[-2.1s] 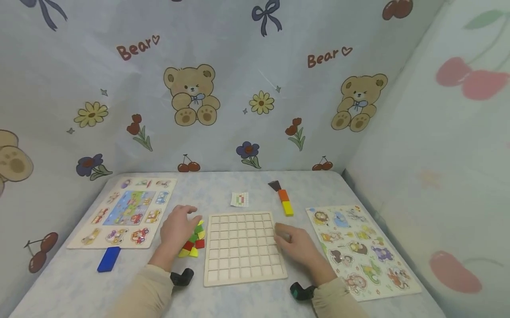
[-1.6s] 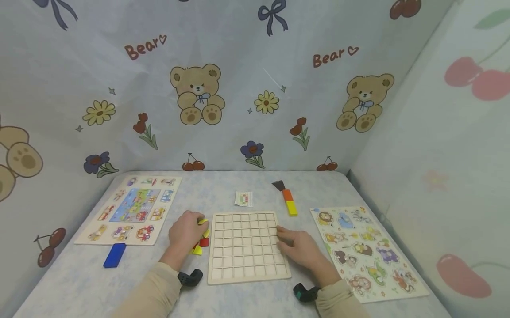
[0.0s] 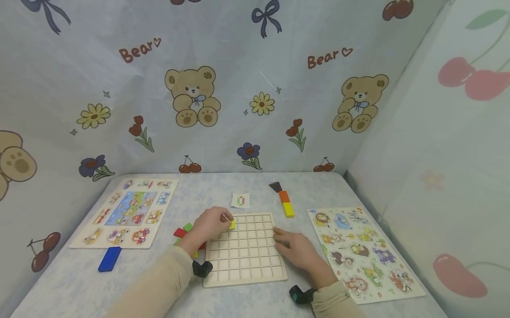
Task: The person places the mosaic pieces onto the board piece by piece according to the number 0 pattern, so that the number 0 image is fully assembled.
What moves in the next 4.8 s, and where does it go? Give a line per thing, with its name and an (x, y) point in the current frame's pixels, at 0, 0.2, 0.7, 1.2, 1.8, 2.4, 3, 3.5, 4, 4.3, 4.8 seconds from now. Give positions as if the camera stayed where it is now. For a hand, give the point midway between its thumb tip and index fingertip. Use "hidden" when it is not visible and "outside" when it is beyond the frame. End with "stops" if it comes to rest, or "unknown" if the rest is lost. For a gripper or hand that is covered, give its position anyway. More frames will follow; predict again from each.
red square tile: (200, 245) (200, 245) (200, 245) (200, 245) (201, 244) (201, 243) (214, 234) (240, 226) stops
left hand: (234, 224) (236, 224) (238, 225) (209, 217) (204, 243) (205, 246) (220, 238) (245, 229) (248, 230) (247, 229) (219, 205)

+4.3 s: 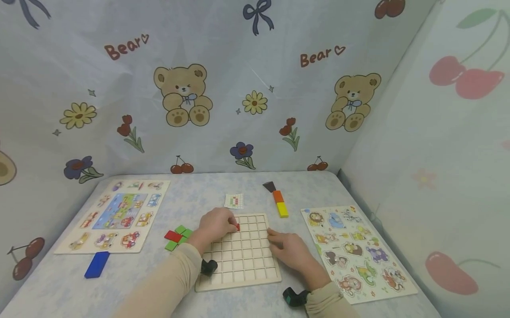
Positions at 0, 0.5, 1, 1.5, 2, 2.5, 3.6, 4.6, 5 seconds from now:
yellow quarter-circle tile: (194, 238) (194, 238) (194, 238) (195, 238) (195, 239) (200, 232) (245, 226) stops
left hand: (240, 231) (212, 207) (197, 232) (198, 236) (200, 237) (206, 232) (250, 228) (217, 216) (182, 223)

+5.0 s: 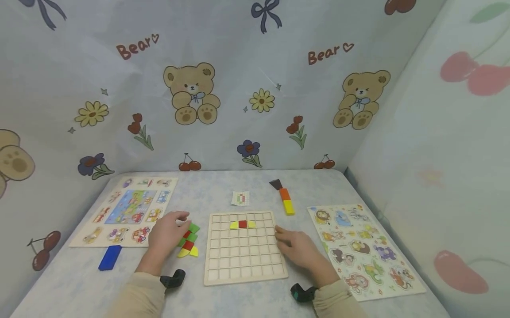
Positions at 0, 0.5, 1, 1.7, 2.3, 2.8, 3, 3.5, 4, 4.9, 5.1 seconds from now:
green square tile: hidden (189, 225) (188, 223) (224, 227) (234, 231) stops
green square tile: (194, 229) (194, 229) (194, 229) (194, 229) (194, 229) (194, 229) (194, 229) (195, 228) (196, 228) (235, 243) (236, 243)
left hand: (190, 219) (191, 228) (189, 222) (225, 225) (236, 229) (237, 231) (237, 233) (202, 218) (198, 229) (239, 247) (239, 248)

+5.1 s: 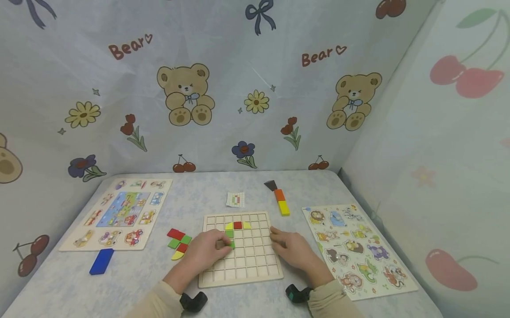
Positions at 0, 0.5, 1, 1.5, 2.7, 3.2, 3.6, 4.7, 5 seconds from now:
green square tile: (186, 239) (186, 239) (187, 239) (187, 239) (231, 253) stops
left hand: (234, 249) (232, 247) (204, 225) (187, 240) (234, 258) (233, 255) (194, 228) (198, 253) (199, 253)

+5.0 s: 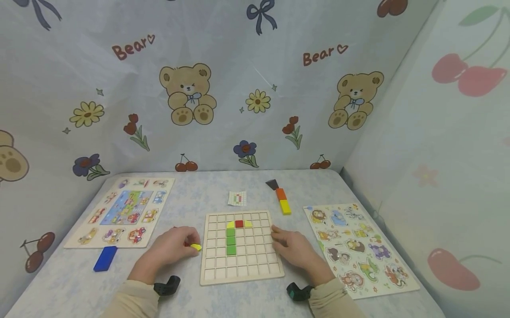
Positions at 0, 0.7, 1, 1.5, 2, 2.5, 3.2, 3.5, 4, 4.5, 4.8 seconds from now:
yellow quarter-circle tile: (196, 247) (232, 262) stops
green square tile: (176, 241) (176, 241) (176, 241) (176, 241) (176, 241) (176, 241) (216, 250) (239, 261) stops
left hand: (200, 251) (235, 267) (233, 268) (234, 265) (177, 232) (177, 238) (219, 249) (241, 267) (245, 265) (217, 228) (176, 227)

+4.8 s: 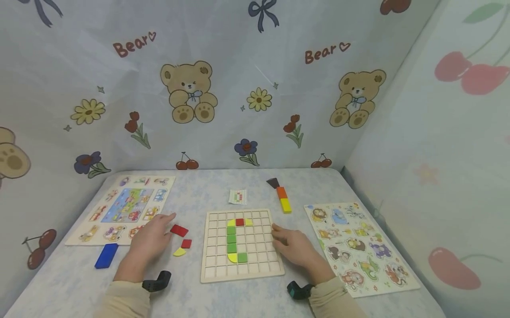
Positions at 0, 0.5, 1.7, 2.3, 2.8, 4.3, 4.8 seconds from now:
red square tile: (176, 229) (178, 230) (249, 232) stops
red square tile: (183, 231) (183, 231) (183, 231) (183, 231) (183, 231) (252, 241) (253, 238)
left hand: (177, 225) (181, 234) (253, 235) (248, 224) (187, 225) (254, 244) (257, 243)

